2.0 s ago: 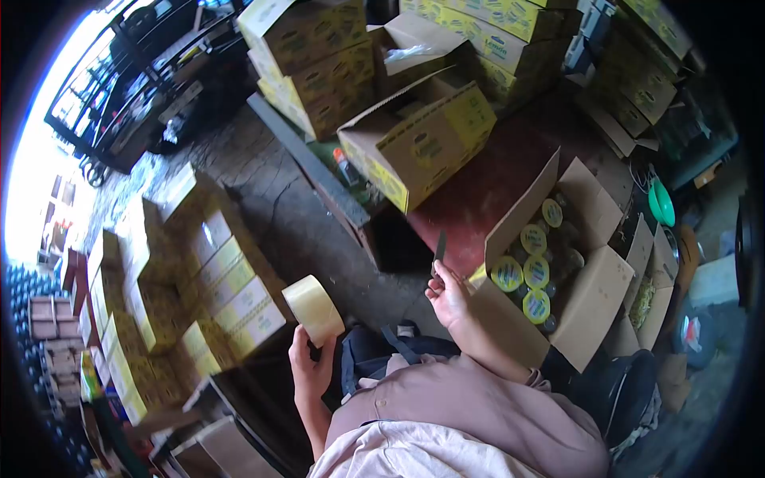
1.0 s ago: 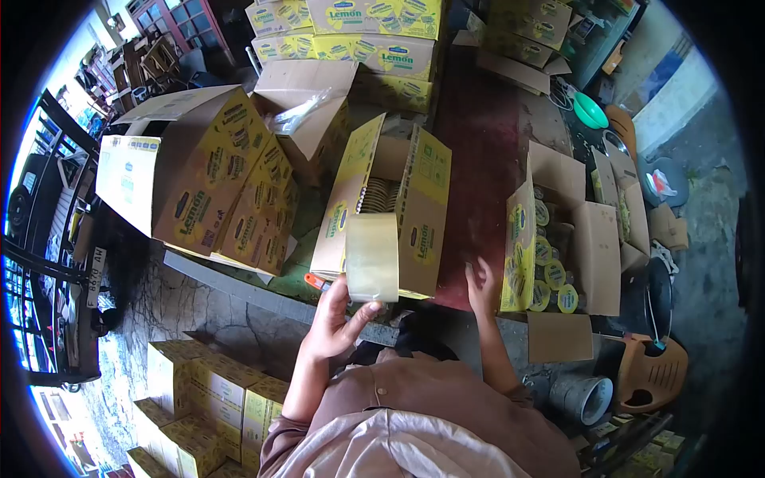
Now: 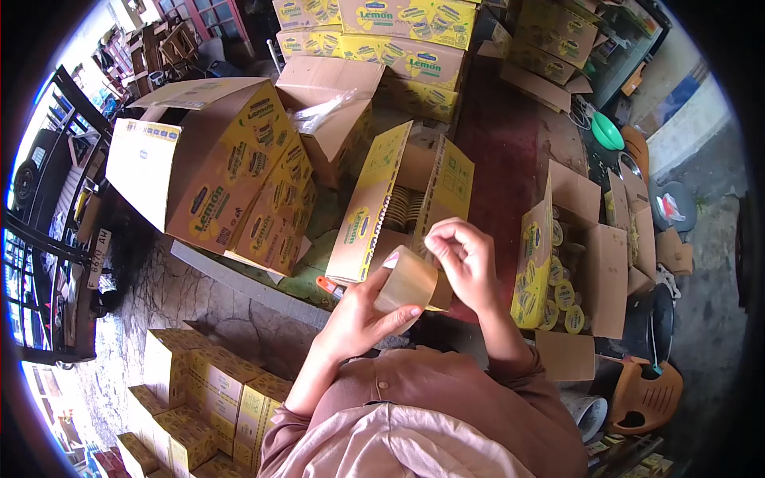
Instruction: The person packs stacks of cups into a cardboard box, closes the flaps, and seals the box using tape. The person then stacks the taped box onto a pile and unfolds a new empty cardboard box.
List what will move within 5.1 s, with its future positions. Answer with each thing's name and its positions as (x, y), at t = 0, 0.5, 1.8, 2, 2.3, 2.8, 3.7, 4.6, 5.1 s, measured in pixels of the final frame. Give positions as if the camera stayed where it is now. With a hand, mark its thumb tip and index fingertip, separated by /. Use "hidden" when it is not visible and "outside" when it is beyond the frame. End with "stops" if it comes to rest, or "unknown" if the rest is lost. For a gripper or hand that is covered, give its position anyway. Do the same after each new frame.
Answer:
roll of clear packing tape: (405, 282) (383, 320) (371, 349) (379, 349) (350, 304) (415, 73) (414, 163) (418, 169) (423, 172)
left hand: (421, 313)/(403, 286) (372, 371)/(364, 344) (397, 381)/(322, 317) (388, 363)/(374, 309) (340, 349)/(338, 287) (430, 104)/(401, 77) (419, 156)/(409, 146) (418, 161)/(409, 158) (426, 147)/(425, 155)
right hand: (429, 240)/(432, 242) (472, 210)/(469, 210) (399, 315)/(402, 311) (394, 318)/(389, 310) (474, 212)/(460, 182) (481, 34)/(481, 19) (434, 139)/(429, 131) (432, 127)/(433, 117) (430, 137)/(430, 128)

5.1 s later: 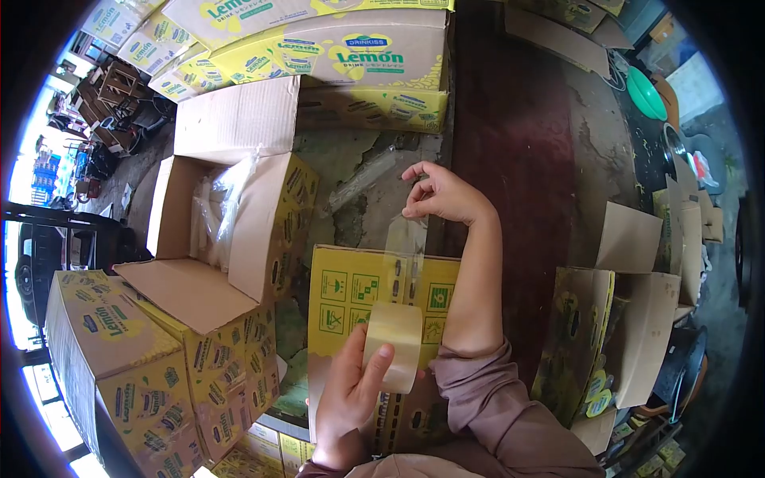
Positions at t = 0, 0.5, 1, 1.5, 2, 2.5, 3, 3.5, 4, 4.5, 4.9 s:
roll of clear packing tape: (392, 347) (387, 343) (372, 345) (366, 423) (375, 459) outside outside outside outside outside (381, 476)
left hand: (384, 344)/(391, 326) (381, 339)/(388, 322) (366, 336)/(370, 315) (370, 425)/(374, 399) (385, 475)/(365, 457) outside outside outside outside outside (380, 476)/(376, 469)
right hand: (406, 215)/(405, 182) (403, 225)/(400, 194) (399, 232)/(398, 217) (389, 265)/(382, 248) (375, 277)/(371, 257) (375, 273)/(369, 252) (371, 267)/(364, 246) (362, 354)/(361, 299) (343, 375)/(361, 320) (335, 383)/(348, 337) (336, 380)/(347, 338)

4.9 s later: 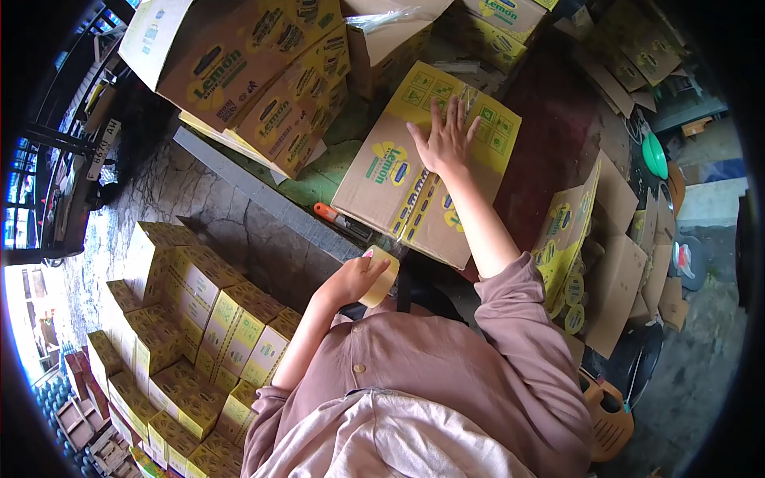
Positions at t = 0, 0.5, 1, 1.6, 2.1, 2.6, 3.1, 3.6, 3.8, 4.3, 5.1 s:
roll of clear packing tape: (378, 276) (379, 279) (373, 296) (369, 303) (370, 301) (369, 298) (368, 302) (368, 301) stops
thin metal cutter blade: (494, 259) (494, 259) (494, 259) (494, 259) (494, 254) (498, 256) (387, 271) stops
left hand: (388, 259)/(368, 275) (385, 272)/(386, 280) (376, 275)/(381, 292) (372, 273)/(357, 267) (371, 274)/(359, 268) (372, 284)/(360, 270) (373, 287)/(364, 264) (373, 287)/(368, 264) (373, 286)/(368, 263) (374, 286)/(369, 264) (366, 289)/(363, 266)
right hand: (410, 125)/(438, 98) (380, 188)/(417, 151) (375, 191)/(408, 155) (504, 262)/(512, 259) (494, 263)/(499, 265) (497, 261)/(501, 259) (406, 289)/(403, 281) (406, 285)/(403, 277) unknown

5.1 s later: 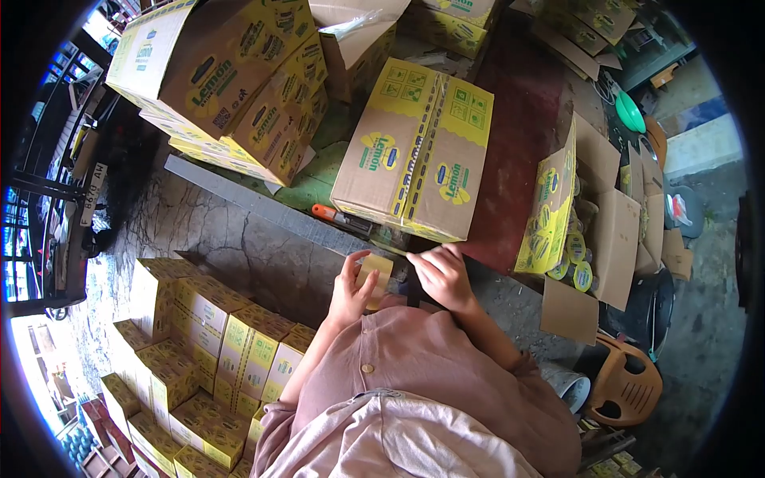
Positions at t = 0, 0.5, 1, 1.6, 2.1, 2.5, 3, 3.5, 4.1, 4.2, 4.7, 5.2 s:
roll of clear packing tape: (373, 281) (358, 272) (383, 257) (389, 253) (400, 250) (411, 242) (519, 198) (509, 201) stops
thin metal cutter blade: (394, 250) (494, 246) stops
left hand: (375, 273)/(368, 253) (358, 271)/(349, 242) (389, 258)/(377, 220) (402, 266)/(385, 223) (412, 265)/(360, 204) (414, 266)/(365, 209) (361, 200)/(328, 185) (371, 176)/(359, 152) (367, 195)/(353, 173) (368, 195)/(352, 175) (367, 195)/(352, 174) (364, 194)/(332, 174)
right hand: (419, 266)/(412, 255) (493, 259)/(501, 252) (432, 248)/(437, 236) (415, 246)/(424, 230) (426, 236)/(433, 237) (446, 249)/(432, 245) (507, 201)/(515, 199) (462, 167)/(465, 148) (385, 221)/(384, 176) (389, 223)/(381, 181) (401, 214)/(385, 179) (392, 227)/(401, 170)

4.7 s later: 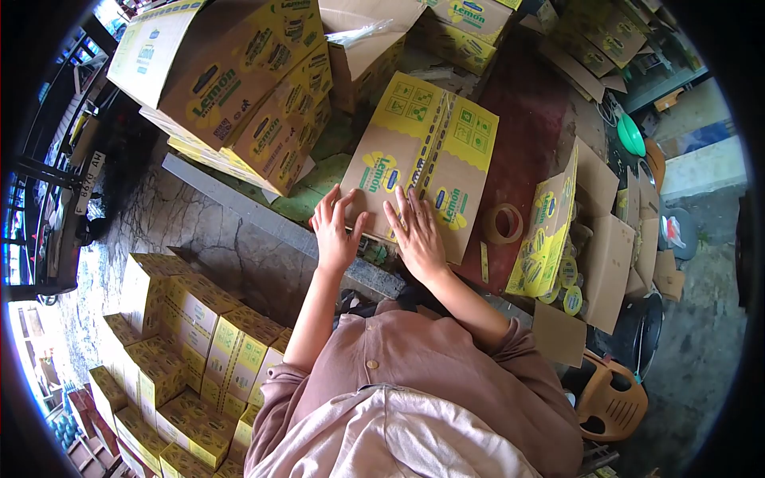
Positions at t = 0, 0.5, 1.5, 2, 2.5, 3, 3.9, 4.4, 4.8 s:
yellow lemon carton filled with cups: (422, 164) (422, 163) (464, 95) hidden hidden hidden hidden hidden hidden
empty yellow lemon carton: (218, 67) (218, 67) (218, 67) (218, 67) (218, 67) (218, 67) (218, 67) (206, 54) outside
left hand: (366, 215)/(352, 193) (363, 214)/(333, 192) (353, 185)/(345, 164) unknown
right hand: (399, 235)/(385, 201) (388, 247)/(402, 193) (518, 238)/(523, 180) unknown

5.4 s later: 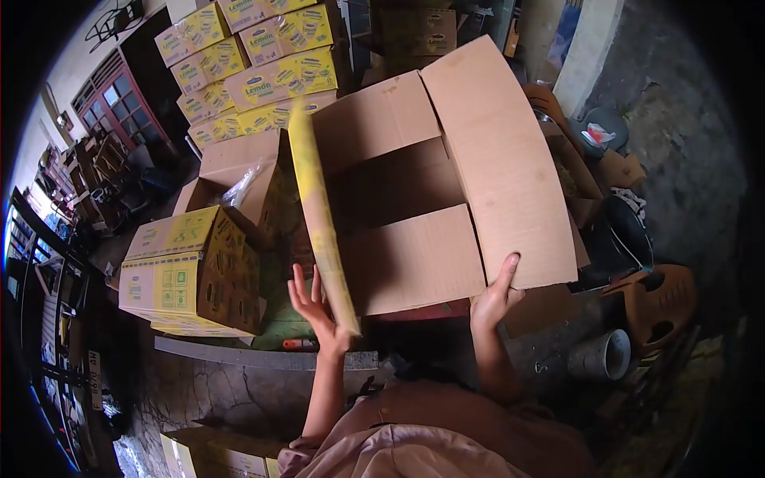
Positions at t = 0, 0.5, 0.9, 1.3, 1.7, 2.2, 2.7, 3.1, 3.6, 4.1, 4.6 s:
empty yellow lemon carton: (412, 197) (320, 190) (277, 198) (277, 215) (300, 211) (338, 243) (340, 245) (353, 248) (489, 99) (443, 72) (420, 110)
left hand: (357, 310)/(287, 279) (238, 311)/(246, 287) (206, 345)/(209, 319) (201, 334)/(209, 315) (215, 342)/(227, 324) (246, 363)/(250, 341) (231, 373)/(234, 347) (205, 254)/(201, 252) (410, 147)/(391, 146) (407, 125)/(393, 118) (392, 154)/(378, 148)
right hand: (513, 257)/(513, 245) (444, 224)/(538, 242) (378, 238)/(352, 182) (400, 309)/(367, 277) (380, 290)/(375, 288) (369, 208)/(370, 183) (377, 152)/(372, 126) (422, 155)/(426, 151) (568, 102)/(575, 106) (500, 86)/(503, 85) (431, 148)/(429, 128)

